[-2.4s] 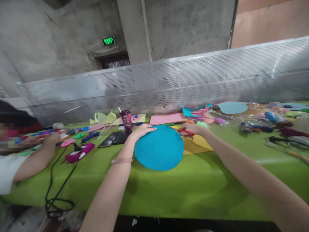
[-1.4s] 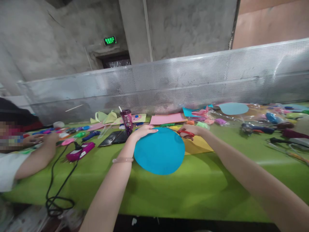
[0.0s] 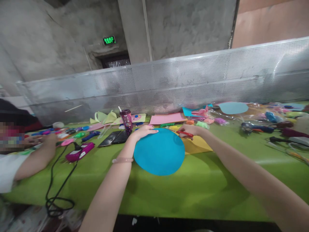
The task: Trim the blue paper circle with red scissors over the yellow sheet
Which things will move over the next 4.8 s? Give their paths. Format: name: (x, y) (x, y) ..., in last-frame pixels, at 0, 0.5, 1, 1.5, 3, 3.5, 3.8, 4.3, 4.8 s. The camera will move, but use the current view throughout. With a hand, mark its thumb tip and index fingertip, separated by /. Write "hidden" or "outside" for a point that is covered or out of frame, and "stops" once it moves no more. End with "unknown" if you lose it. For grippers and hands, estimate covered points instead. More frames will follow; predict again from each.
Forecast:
blue paper circle: (159, 151) (159, 152) (161, 149) (160, 132) (160, 127) stops
red scissors: (185, 134) (184, 135) (186, 132) (188, 122) (186, 119) (184, 124) stops
left hand: (159, 131)/(158, 133) (158, 131)/(158, 131) (157, 130)/(159, 129) (151, 119)/(151, 118) (146, 115)/(146, 117) stops
right hand: (180, 137)/(184, 137) (180, 137)/(182, 138) (180, 135)/(185, 135) (182, 122)/(186, 125) (182, 121)/(185, 122) (180, 124)/(181, 126) (180, 124)/(180, 126) (180, 125)/(181, 127) (179, 125)/(183, 127)

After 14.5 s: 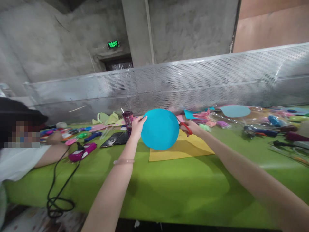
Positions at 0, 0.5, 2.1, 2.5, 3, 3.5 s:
blue paper circle: (160, 130) (159, 129) hidden (162, 136) stops
right hand: (178, 128)/(181, 130) (178, 127)/(180, 130) (182, 125)/(186, 127) (184, 129)/(187, 130) stops

